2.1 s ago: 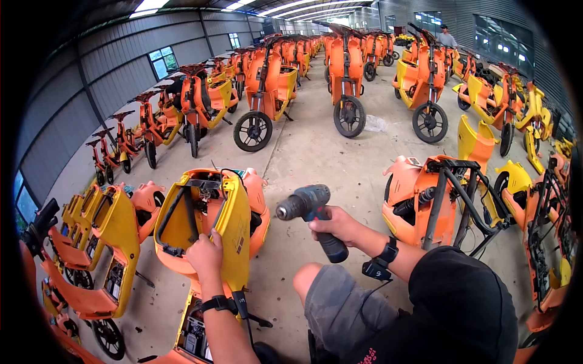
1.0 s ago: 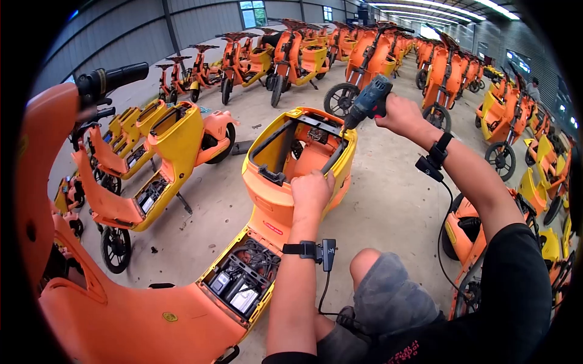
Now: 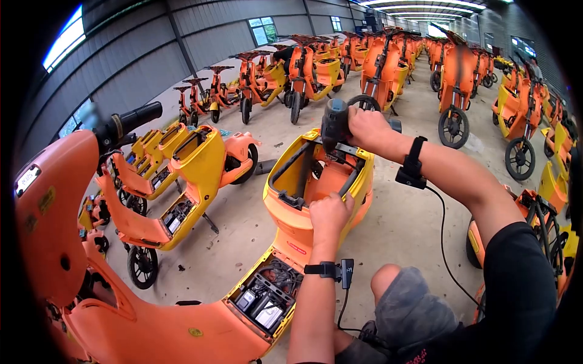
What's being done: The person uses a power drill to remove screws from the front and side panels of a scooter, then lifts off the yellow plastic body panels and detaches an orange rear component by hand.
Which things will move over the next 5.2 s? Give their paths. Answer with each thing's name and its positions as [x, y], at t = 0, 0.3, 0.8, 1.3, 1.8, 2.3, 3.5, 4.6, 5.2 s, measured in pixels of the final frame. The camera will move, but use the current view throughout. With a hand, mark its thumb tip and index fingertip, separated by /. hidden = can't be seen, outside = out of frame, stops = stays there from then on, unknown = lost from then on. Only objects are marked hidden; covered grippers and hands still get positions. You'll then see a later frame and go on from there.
blue-black cordless power drill: [336, 123] [356, 144] [381, 125] [365, 109] [367, 109] [372, 109] [364, 104] stops
left hand: [347, 191]/[335, 202] [344, 191]/[334, 203] [348, 192]/[336, 202] [346, 191]/[335, 202] [346, 191]/[335, 203] [346, 192]/[336, 203] [358, 144]/[356, 144] [362, 139]/[356, 140] [359, 137]/[353, 138]
right hand: [352, 137]/[356, 112] [368, 149]/[367, 124] [385, 140]/[396, 112] [382, 121]/[383, 97] [383, 124]/[386, 98] [386, 126]/[393, 101] [383, 113]/[380, 104] [380, 109]/[377, 91] [377, 109]/[375, 86]

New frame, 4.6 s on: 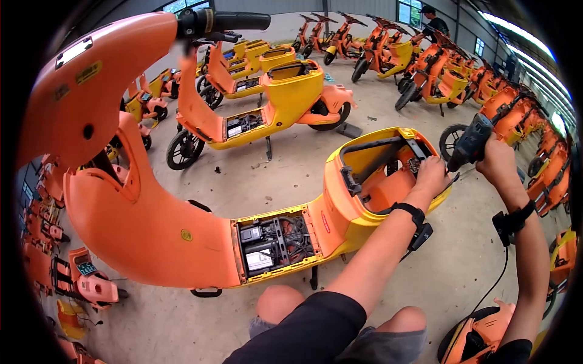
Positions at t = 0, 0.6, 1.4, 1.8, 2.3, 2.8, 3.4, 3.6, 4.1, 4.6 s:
blue-black cordless power drill: [473, 141] [472, 140] [485, 130] [448, 113] [442, 111] [441, 109] [439, 104] [431, 98] [417, 86] [442, 110]
left hand: [449, 173]/[444, 169] [448, 169]/[443, 165] [445, 166]/[439, 165] [418, 202]/[395, 213] stops
right hand: [484, 160]/[492, 141] [481, 158]/[493, 136] [486, 150]/[504, 137] [451, 132]/[467, 118] [447, 130]/[462, 114] [446, 129]/[460, 116] [448, 122]/[452, 110] [444, 116]/[447, 103] [428, 105]/[429, 95] [450, 125]/[456, 118]

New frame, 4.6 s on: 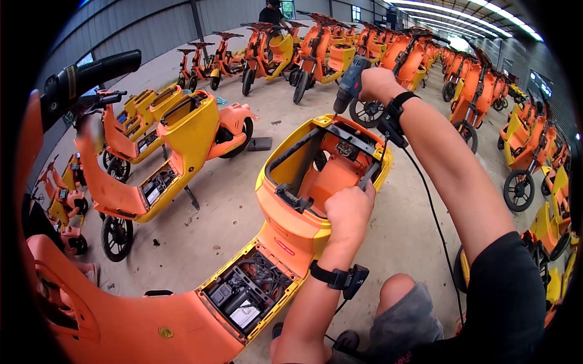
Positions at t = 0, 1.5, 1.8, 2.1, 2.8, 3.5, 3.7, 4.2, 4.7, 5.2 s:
blue-black cordless power drill: [352, 82] [334, 77] [332, 78] [333, 78] [342, 73] [435, 147] [453, 171] [473, 249] [441, 280] [426, 263]
left hand: [369, 181]/[354, 202] [370, 181]/[354, 201] [369, 181]/[353, 200] [369, 182]/[354, 201] [368, 182]/[354, 200] [363, 180]/[353, 188] [363, 180]/[354, 190] [330, 162]/[322, 179] [336, 206]/[319, 210] [326, 196]/[315, 197]
right hand: [365, 94]/[368, 84] [355, 90]/[351, 77] [353, 89]/[350, 77] [351, 90]/[351, 68] [361, 89]/[364, 63] [425, 153]/[432, 161] [459, 155]/[447, 180] [484, 238]/[465, 263] [456, 271]/[437, 296] [439, 254]/[416, 282]

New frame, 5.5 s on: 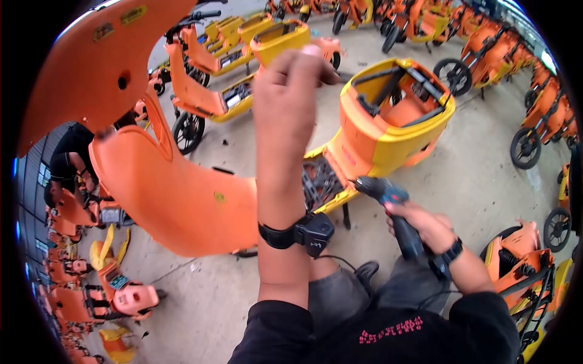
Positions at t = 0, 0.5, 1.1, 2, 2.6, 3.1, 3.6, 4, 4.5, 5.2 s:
blue-black cordless power drill: [390, 200] [324, 180] [291, 168] [297, 177] stops
left hand: [311, 45]/[327, 67] [371, 158]/[365, 161] [373, 163]/[369, 162] [386, 191]/[384, 186] [386, 198]/[382, 197] [395, 207]/[389, 203] [411, 210]/[405, 210] [406, 209]/[400, 207] [403, 200]/[395, 200] [410, 215]/[405, 216]
right hand: [388, 202]/[389, 210] [316, 182]/[322, 185] [296, 174]/[304, 167] [291, 226]/[290, 224] [296, 226]/[297, 229] [298, 228]/[297, 228] [355, 192]/[343, 195] [355, 187]/[345, 188] [351, 188]/[341, 190] [360, 188]/[350, 189]

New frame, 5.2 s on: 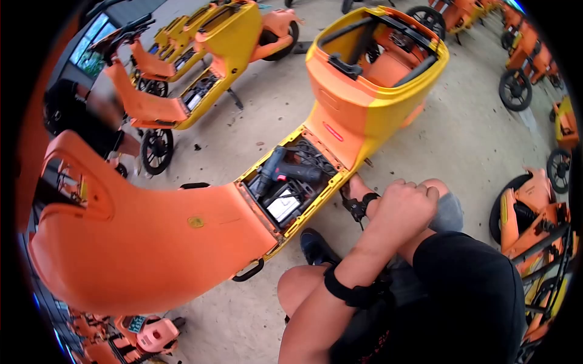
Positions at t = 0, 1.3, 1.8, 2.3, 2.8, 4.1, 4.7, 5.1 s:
left hand: [428, 199]/[422, 202] [405, 194]/[400, 193] [423, 196]/[419, 195] [419, 197]/[417, 196] [425, 194]/[421, 192] [416, 194]/[414, 193] [416, 195]/[413, 194] [411, 193]/[402, 193]

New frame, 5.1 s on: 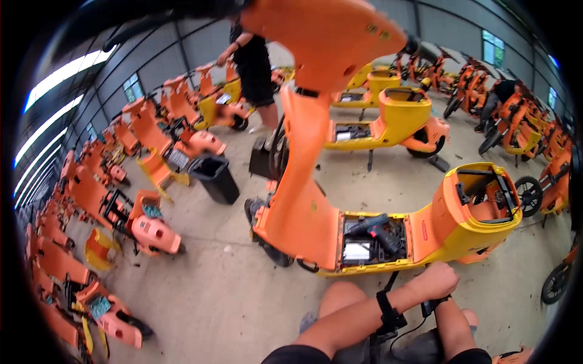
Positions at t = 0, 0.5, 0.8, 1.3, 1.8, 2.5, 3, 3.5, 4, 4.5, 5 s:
blue-black cordless power drill: [373, 228] [373, 228] [373, 228] [373, 228] [373, 228] [373, 228] [373, 228] [370, 221] [423, 183] [499, 185] [484, 189]
left hand: [452, 281]/[447, 279] [457, 258]/[451, 257] [479, 214]/[479, 212] [479, 209]/[476, 207] [468, 188]/[465, 172] [462, 192]/[462, 190] [396, 228]/[386, 232] [384, 230]/[378, 231] [432, 179]/[432, 188] [503, 184]/[504, 192] [487, 189]/[490, 193]

